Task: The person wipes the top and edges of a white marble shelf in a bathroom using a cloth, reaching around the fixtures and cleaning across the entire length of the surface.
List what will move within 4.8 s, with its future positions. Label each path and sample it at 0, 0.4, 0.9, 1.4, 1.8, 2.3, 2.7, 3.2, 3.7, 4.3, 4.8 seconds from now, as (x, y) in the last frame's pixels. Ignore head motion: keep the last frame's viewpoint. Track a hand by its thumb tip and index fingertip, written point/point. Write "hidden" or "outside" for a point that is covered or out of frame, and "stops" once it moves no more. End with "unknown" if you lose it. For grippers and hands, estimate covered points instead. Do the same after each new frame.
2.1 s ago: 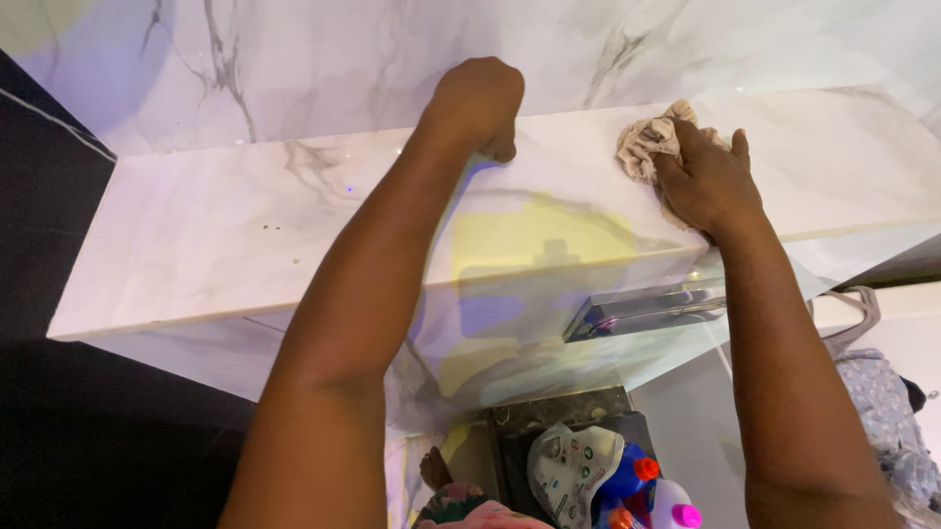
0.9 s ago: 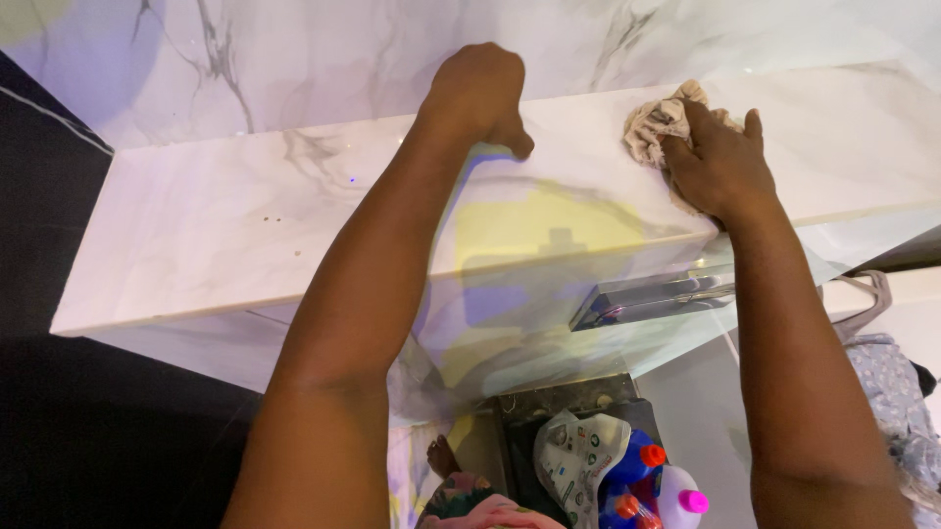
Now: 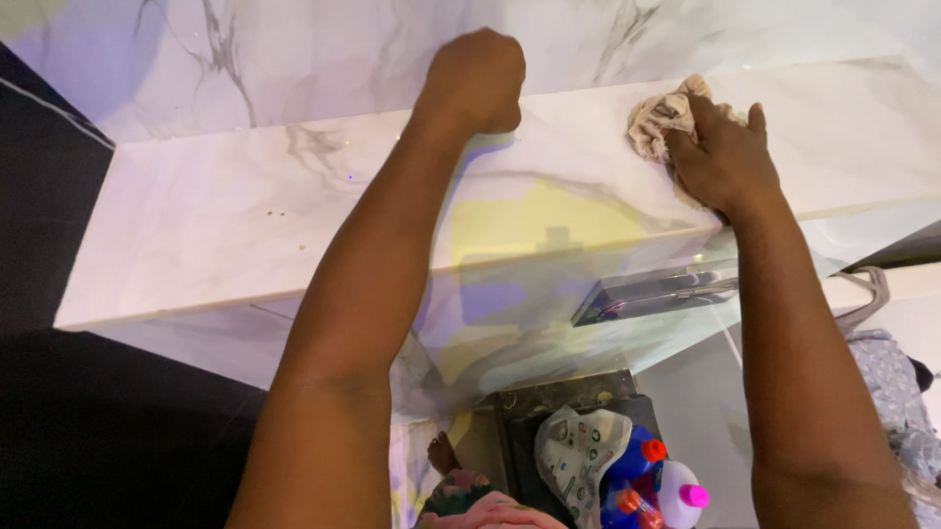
crumpled beige cleaning cloth: (670, 123) (668, 125) (506, 147) (235, 227) (269, 303) (632, 194) (641, 182) stops
left hand: (489, 105)/(498, 99) (326, 179)/(307, 120) (186, 200)/(167, 186) (124, 192)/(139, 175) (125, 195)/(155, 196) (242, 236)/(186, 220) (251, 221)/(216, 190) (256, 221)/(220, 186) (262, 223)/(220, 188) (258, 220)/(220, 185) (259, 216)/(218, 182)
right hand: (672, 135)/(692, 96) (673, 135)/(689, 98) (505, 168)/(509, 126) (243, 268)/(224, 212) (297, 344)/(252, 295) (649, 214)/(650, 179) (662, 195)/(654, 171) (657, 196)/(651, 172) (656, 194)/(652, 170) (652, 193)/(652, 169) (658, 192)/(659, 166)

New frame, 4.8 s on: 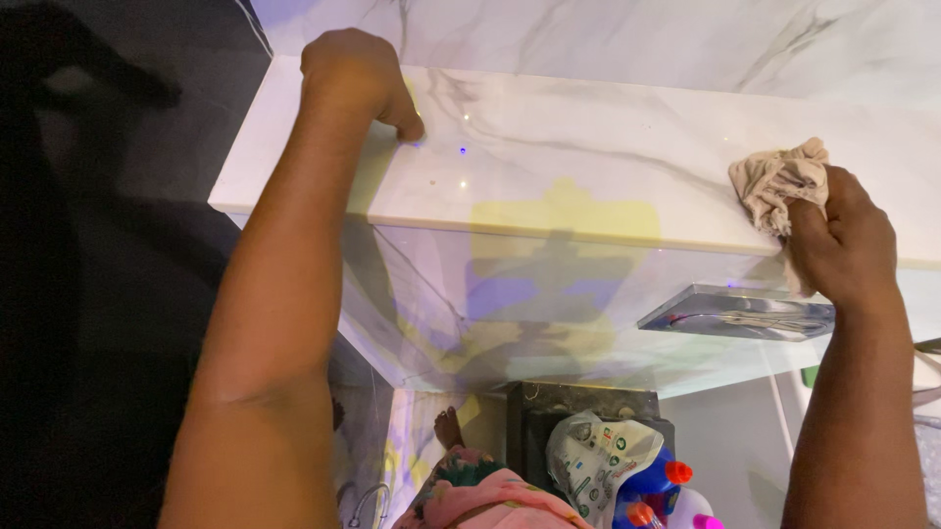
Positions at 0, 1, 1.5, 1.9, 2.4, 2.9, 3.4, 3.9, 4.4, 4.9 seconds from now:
crumpled beige cleaning cloth: (781, 188) (778, 189) (777, 187) (774, 192) (776, 187) (484, 148) (374, 122) (288, 126) (391, 237) (717, 251)
left hand: (400, 142)/(367, 102) (429, 183)/(392, 145) (432, 185)/(388, 147) (389, 157)/(370, 132) (314, 124)/(299, 99) (292, 137)/(306, 104) (269, 137)/(225, 78) (206, 195)/(150, 87) (222, 138)/(219, 98) (281, 123)/(275, 101)
right hand: (803, 203)/(806, 179) (796, 201)/(802, 179) (794, 200)/(799, 181) (790, 201)/(791, 184) (783, 199)/(791, 178) (481, 188)/(480, 139) (383, 153)/(354, 107) (304, 164)/(265, 125) (436, 270)/(387, 263) (743, 270)/(699, 241)

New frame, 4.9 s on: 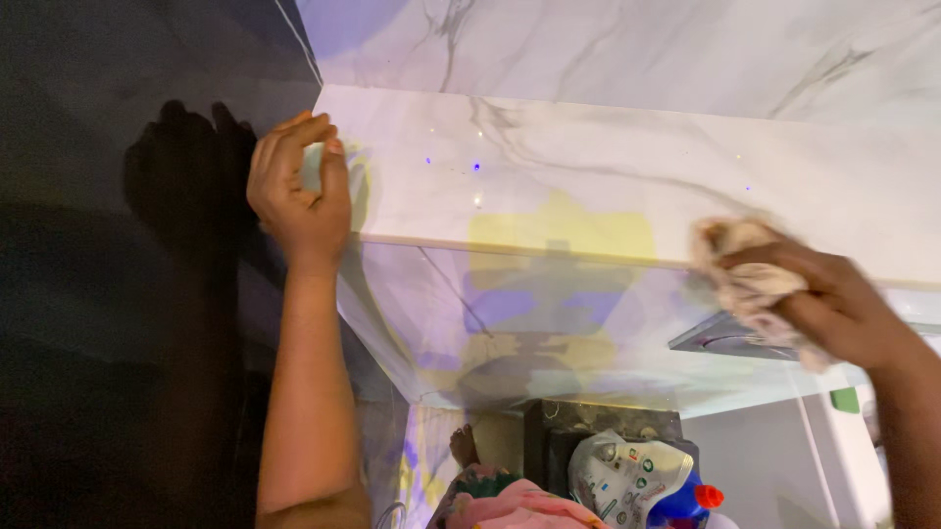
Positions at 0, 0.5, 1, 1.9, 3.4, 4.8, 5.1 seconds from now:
crumpled beige cleaning cloth: (747, 273) (863, 223) (860, 211) (834, 200) (651, 190) (344, 148) (359, 134)
left hand: (333, 146)/(328, 125) (462, 175)/(398, 139) (462, 182)/(403, 129) (486, 207)/(461, 168) (339, 149)/(285, 82) (290, 165)/(285, 114) (306, 147)/(294, 116)
right hand: (774, 293)/(729, 263) (876, 227)/(853, 201) (871, 211)/(862, 182) (842, 202)/(856, 166) (648, 213)/(647, 171) (341, 159)/(321, 120) (362, 139)/(352, 96)

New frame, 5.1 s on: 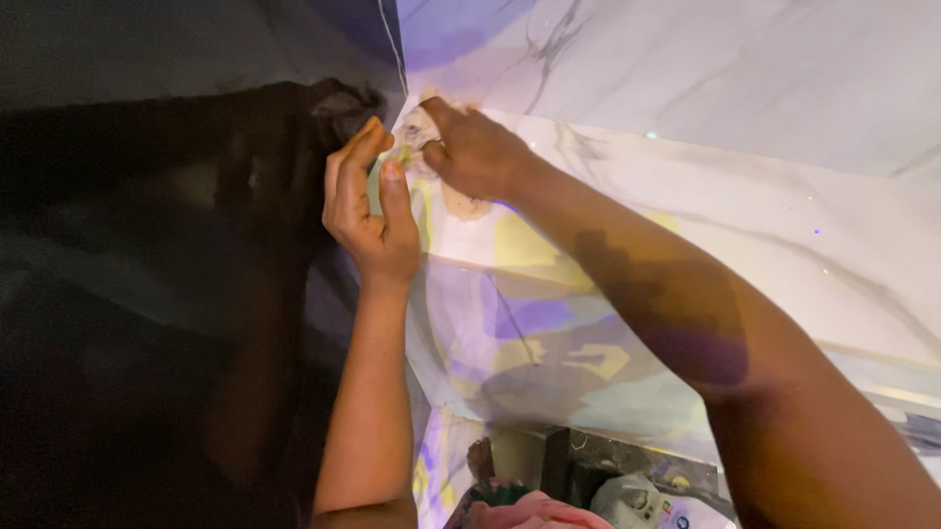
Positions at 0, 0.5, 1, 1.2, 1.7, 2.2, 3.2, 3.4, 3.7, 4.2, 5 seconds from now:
crumpled beige cleaning cloth: (429, 144) (619, 162) (773, 201) (818, 216) outside outside (627, 254) (526, 217) (452, 157) (572, 220) (884, 303)
left hand: (391, 162)/(382, 128) (397, 147)/(390, 128) (400, 145)/(394, 126) (398, 148)/(393, 130) (394, 151)/(392, 134) (418, 156)/(416, 144) (408, 154)/(401, 143) (410, 159)/(401, 149) (410, 166)/(402, 152) (434, 178)/(425, 162) (709, 277)/(668, 207)
right hand: (433, 150)/(429, 105) (626, 170)/(637, 119) (787, 197)/(804, 160) (837, 211)/(859, 177) outside outside (637, 311)/(603, 236) (531, 267)/(495, 207) (453, 198)/(427, 141) (574, 265)/(555, 205) (883, 317)/(903, 288)

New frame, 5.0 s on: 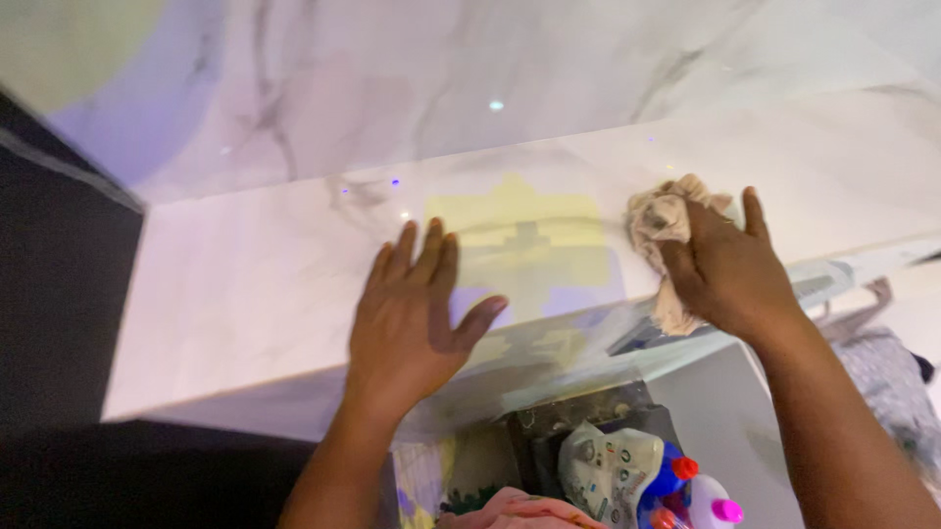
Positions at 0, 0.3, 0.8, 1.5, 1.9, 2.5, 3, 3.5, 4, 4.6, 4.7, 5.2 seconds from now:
crumpled beige cleaning cloth: (670, 229) (823, 214) (895, 207) (758, 230) (885, 210) (913, 207) (877, 156) (903, 169) (862, 195) (638, 218) (636, 216) (785, 193)
left hand: (501, 298)/(445, 235) (503, 297)/(451, 238) (523, 289)/(473, 235) (608, 320)/(587, 243) (573, 334)/(561, 259) (562, 363)/(544, 287) (556, 353)/(548, 292) (572, 341)/(554, 277) (601, 309)/(573, 258) (603, 304)/(573, 249) (600, 303)/(572, 246) (375, 342)/(353, 283)
right hand: (672, 245)/(680, 208) (822, 212)/(849, 192) (897, 206)/(905, 194) (759, 239)/(747, 220) (887, 217)/(879, 205) (907, 200)/(923, 177) (869, 151)/(899, 132) (897, 159)/(930, 153) (853, 199)/(861, 186) (627, 251)/(636, 195) (623, 249)/(637, 193) (771, 194)/(769, 177)

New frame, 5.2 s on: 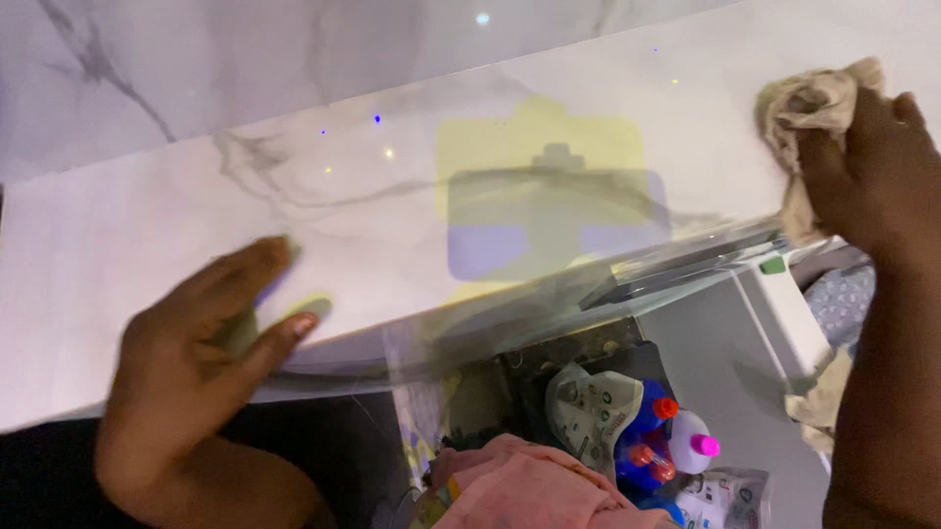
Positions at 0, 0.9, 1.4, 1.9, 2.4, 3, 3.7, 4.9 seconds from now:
crumpled beige cleaning cloth: (813, 125) (371, 281) (118, 382) (7, 341) (104, 243) (460, 147) (776, 165) (622, 218)
left hand: (306, 322)/(280, 253) (107, 290)/(42, 275) outside outside (8, 352)/outside (12, 337)/outside (31, 330)/outside (37, 347)/(37, 323)
right hand: (795, 127)/(796, 105) (402, 335)/(322, 261) (176, 431)/(66, 389) (61, 392)/outside (131, 278)/(86, 215) (467, 178)/(443, 130) (662, 274)/(680, 227) (610, 239)/(620, 194)

